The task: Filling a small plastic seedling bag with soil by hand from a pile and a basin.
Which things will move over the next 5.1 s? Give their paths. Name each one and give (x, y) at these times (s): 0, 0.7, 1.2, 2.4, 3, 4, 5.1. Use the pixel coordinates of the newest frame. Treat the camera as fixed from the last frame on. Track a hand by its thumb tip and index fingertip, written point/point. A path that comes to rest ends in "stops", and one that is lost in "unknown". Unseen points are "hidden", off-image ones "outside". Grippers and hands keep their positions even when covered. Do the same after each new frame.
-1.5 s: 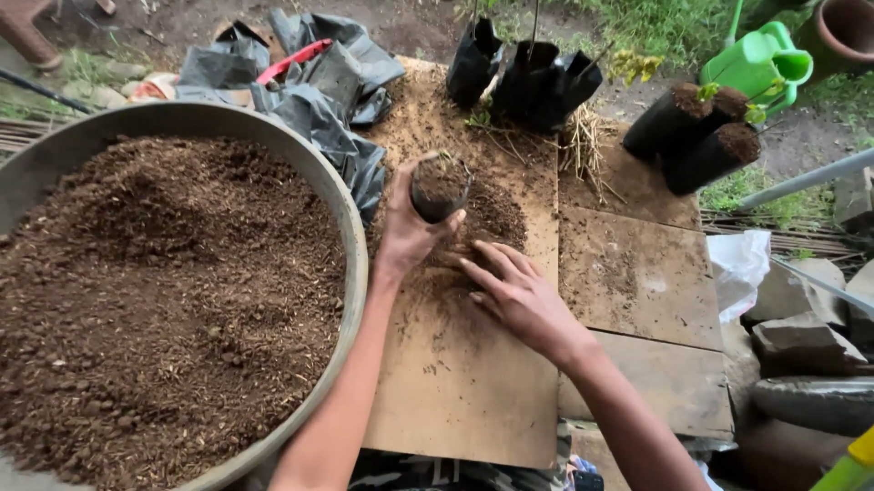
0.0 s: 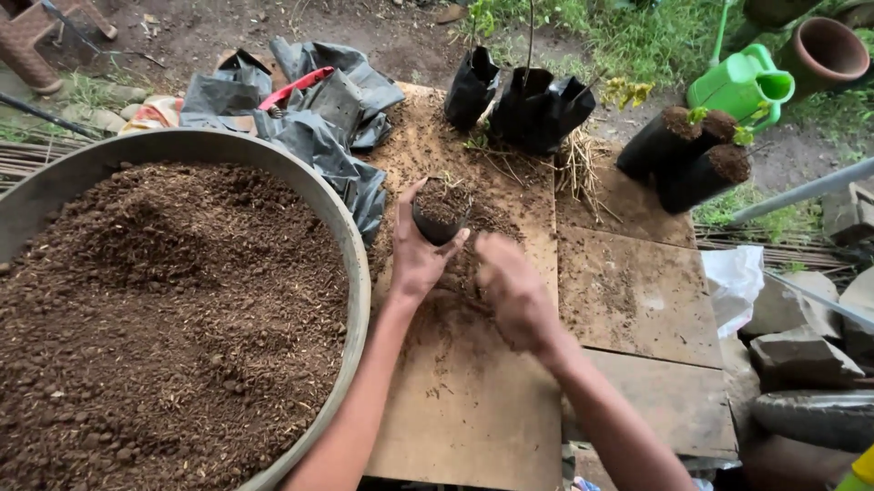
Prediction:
left hand: (470, 235)/(427, 178) (477, 237)/(431, 177) (483, 234)/(431, 181) (401, 208)/(424, 171) (401, 227)/(419, 178) (405, 216)/(422, 174) (424, 219)/(429, 176)
right hand: (483, 269)/(475, 240) (508, 208)/(464, 168) (455, 290)/(459, 250) (443, 326)/(436, 289) (445, 314)/(439, 289) (486, 308)/(474, 297) (457, 271)/(452, 263)

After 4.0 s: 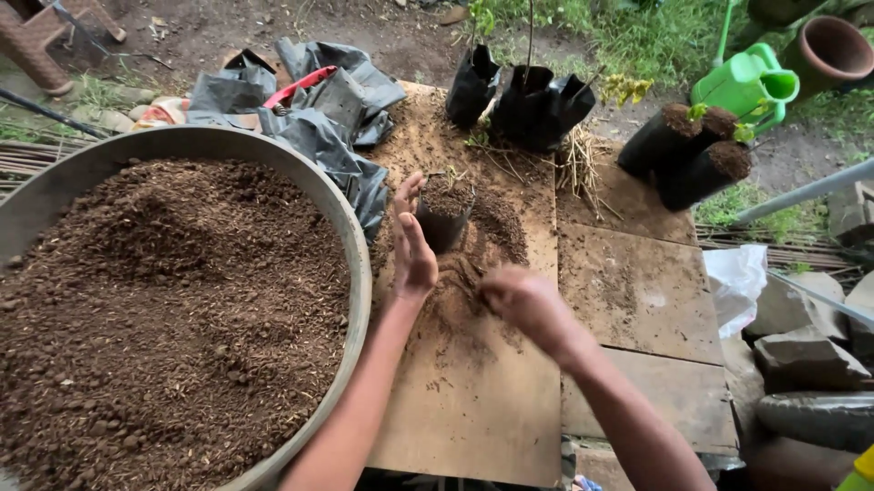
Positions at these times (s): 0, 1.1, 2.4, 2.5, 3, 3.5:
left hand: (404, 209)/(421, 168) (422, 212)/(428, 170) (466, 222)/(425, 171) (465, 217)/(421, 168) (476, 222)/(428, 172) (482, 227)/(431, 170)
right hand: (486, 301)/(474, 290) (457, 264)/(452, 256) (460, 285)/(453, 263) (466, 279)/(461, 262) (461, 305)/(457, 273) (489, 296)/(477, 283)

